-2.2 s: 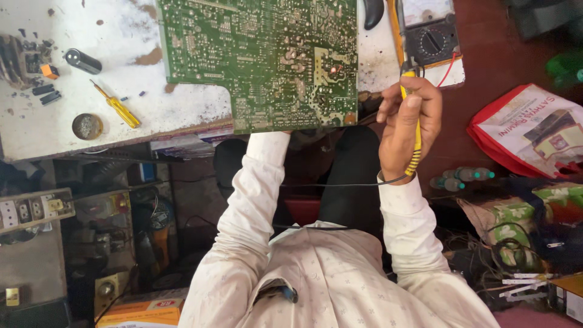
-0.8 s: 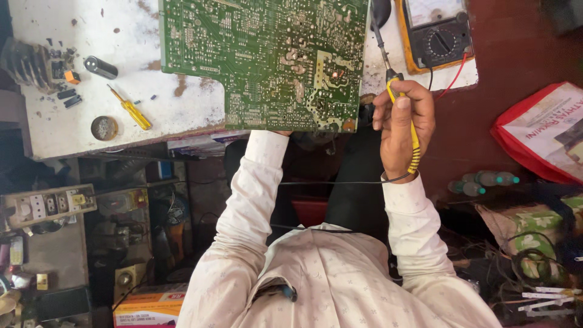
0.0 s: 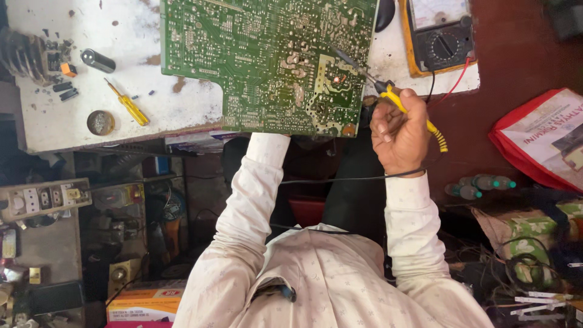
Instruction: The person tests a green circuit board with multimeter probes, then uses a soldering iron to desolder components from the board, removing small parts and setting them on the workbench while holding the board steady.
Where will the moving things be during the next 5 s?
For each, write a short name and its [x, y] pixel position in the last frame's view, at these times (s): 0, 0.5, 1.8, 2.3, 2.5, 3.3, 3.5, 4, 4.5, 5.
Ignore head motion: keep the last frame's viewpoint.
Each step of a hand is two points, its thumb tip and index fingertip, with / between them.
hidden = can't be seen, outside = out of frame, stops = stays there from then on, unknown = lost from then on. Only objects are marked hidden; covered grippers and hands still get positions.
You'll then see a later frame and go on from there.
yellow soldering iron: [388, 92] [383, 91] [386, 93] [392, 91] [399, 94] [386, 99] [383, 96] [375, 111] [436, 121] [407, 127]
green circuit board: [272, 47] [274, 48] [277, 49] [275, 50] [275, 50] [267, 55] [266, 55] [271, 77] [284, 83] [273, 26]
left hand: [264, 74]/[283, 59] [266, 74]/[285, 60] [268, 71]/[286, 57] [268, 72]/[287, 59] [268, 72]/[287, 59] [268, 68]/[287, 55] [270, 68]/[290, 55] [257, 135]/[263, 112] [258, 117]/[263, 104] [301, 202]/[294, 189]
right hand: [411, 92]/[393, 94] [407, 89]/[387, 96] [407, 91]/[388, 102] [414, 91]/[397, 100] [423, 95]/[406, 108] [340, 124]/[365, 111] [339, 116]/[362, 108] [339, 132]/[358, 122] [455, 122]/[434, 118] [435, 129]/[416, 117]

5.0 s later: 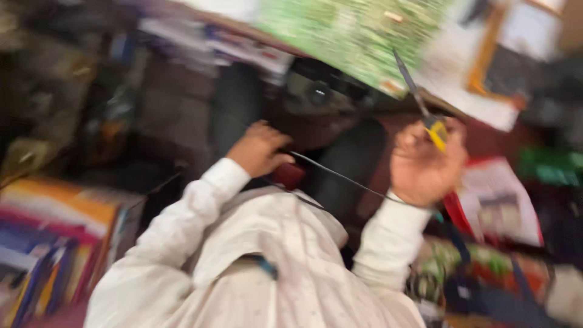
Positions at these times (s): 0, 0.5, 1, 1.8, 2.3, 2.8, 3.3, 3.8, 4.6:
yellow soldering iron: [435, 130] outside outside [386, 85] [456, 143] [421, 285] [431, 280] [470, 279] outside
left hand: [287, 160]/[285, 144] [173, 100]/[162, 87] [122, 88]/[112, 83] [203, 80]/[202, 75] [275, 69]/[277, 62] [271, 150]/[270, 141] [282, 157]/[285, 150] [311, 164]/[319, 156] [270, 115]/[275, 110]
right hand: [461, 143]/[450, 124] outside outside [403, 69]/[383, 76] [480, 152]/[470, 148] [436, 280]/[436, 281] [445, 283]/[444, 278] [481, 286]/[468, 293] outside

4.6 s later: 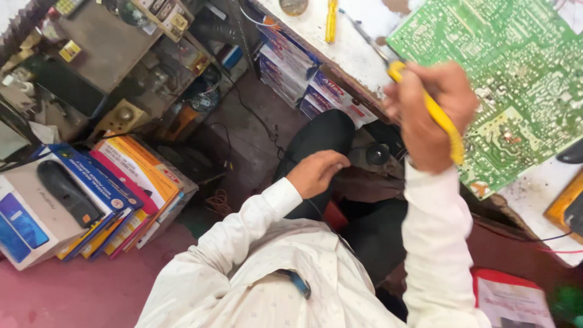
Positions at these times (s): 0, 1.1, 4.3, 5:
yellow soldering iron: [399, 72] [347, 34] [483, 224] [483, 220]
left hand: [339, 168]/[345, 166] [313, 159]/[318, 153] unknown
right hand: [411, 74]/[410, 75] [360, 42]/[355, 41] [502, 239]/[491, 234] [502, 237]/[490, 226]

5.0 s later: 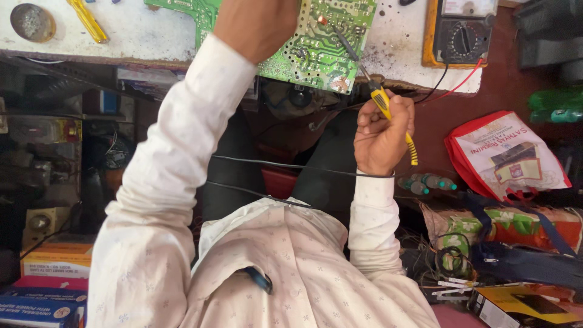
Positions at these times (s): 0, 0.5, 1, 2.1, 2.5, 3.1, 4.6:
yellow soldering iron: [379, 96] [391, 100] [407, 111] [341, 152] [341, 153] [341, 153] [387, 88]
small copper-coloured component: hidden [259, 55] [280, 85] [291, 80] [292, 80] [293, 81] [240, 124]
right hand: [401, 100]/[388, 97] [410, 102]/[396, 104] [423, 117]/[413, 110] [342, 160]/[350, 152] [343, 161]/[351, 153] [344, 158]/[350, 152] [408, 89]/[402, 90]

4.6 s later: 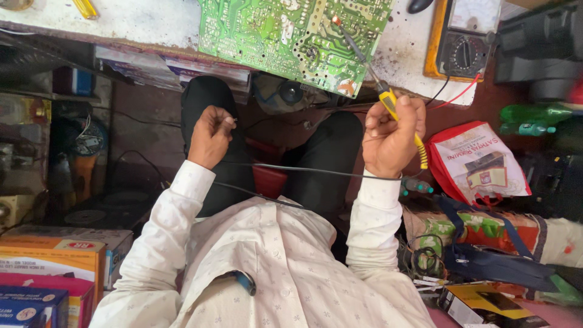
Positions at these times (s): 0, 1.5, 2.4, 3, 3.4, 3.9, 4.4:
yellow soldering iron: [387, 98] [382, 102] [381, 100] [390, 97] [399, 119] [387, 112] [372, 98]
left hand: [230, 118]/[229, 121] [215, 106]/[213, 106] stops
right hand: [408, 101]/[402, 102] [396, 111]/[396, 107] [396, 108]/[395, 105] [412, 99]/[402, 101] [418, 124]/[405, 125] [392, 121]/[400, 115] [374, 107]/[381, 98]

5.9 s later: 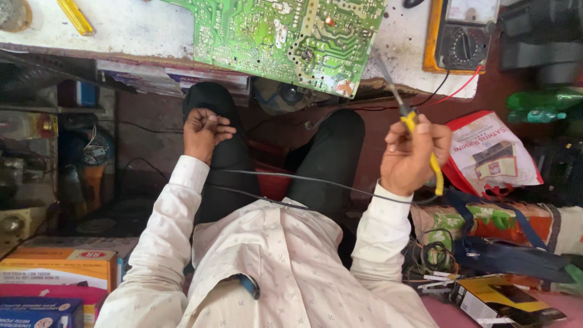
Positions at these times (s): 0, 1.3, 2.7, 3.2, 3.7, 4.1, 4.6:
yellow soldering iron: [410, 119] [373, 100] [409, 104] [398, 107] [381, 93] stops
left hand: [215, 110]/[215, 112] [213, 110]/[214, 111] [262, 87]/[270, 76] [268, 46]/[288, 41] [328, 23]/[326, 14] [325, 22]/[323, 22] [328, 23]/[324, 22]
right hand: [424, 128]/[420, 127] [380, 107]/[386, 102] [428, 112]/[418, 116] [418, 111]/[412, 111] [400, 95]/[394, 98] stops

